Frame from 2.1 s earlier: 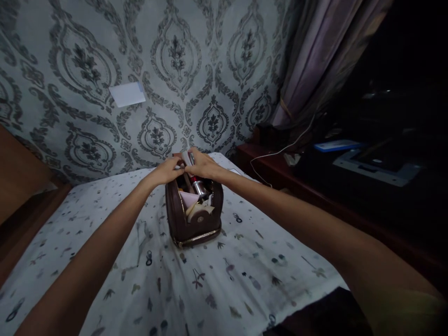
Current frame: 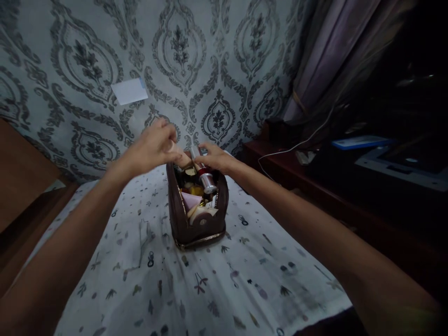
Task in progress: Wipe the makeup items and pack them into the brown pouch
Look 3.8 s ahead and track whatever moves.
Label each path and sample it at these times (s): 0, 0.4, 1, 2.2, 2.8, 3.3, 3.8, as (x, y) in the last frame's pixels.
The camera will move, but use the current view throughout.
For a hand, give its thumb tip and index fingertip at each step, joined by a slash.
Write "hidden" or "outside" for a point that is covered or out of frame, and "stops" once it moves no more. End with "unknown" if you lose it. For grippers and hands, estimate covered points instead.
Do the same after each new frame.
silver bottle with red band: (205, 175) (204, 177) (204, 180) (200, 182) (200, 182) (199, 184) (197, 179)
beige makeup tube: (180, 158) (193, 182) (199, 195) (195, 193) stops
left hand: (179, 155)/(173, 145) (202, 193)/(192, 178) (197, 189)/(195, 192) (176, 161)/(182, 161) (187, 201)/(200, 204) (183, 197)/(191, 206) (169, 170)/(170, 163)
right hand: (194, 161)/(196, 149) (193, 165)/(193, 154) (192, 169)/(192, 160) (189, 175)/(185, 164) (189, 177)/(189, 170) (186, 179)/(187, 171) (203, 152)/(196, 158)

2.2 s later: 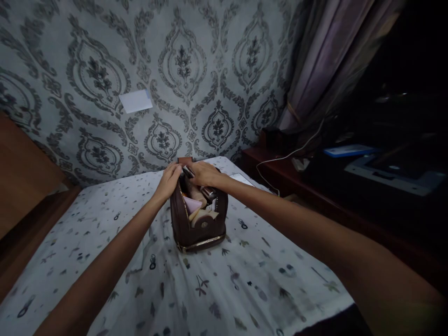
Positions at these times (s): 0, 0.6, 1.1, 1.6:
left hand: (180, 166)/(184, 166) (191, 204)/(202, 207) (186, 199)/(194, 208) (173, 175)/(173, 168)
right hand: (192, 180)/(187, 169) (191, 181)/(191, 175) (189, 183)/(189, 176) (205, 158)/(198, 163)

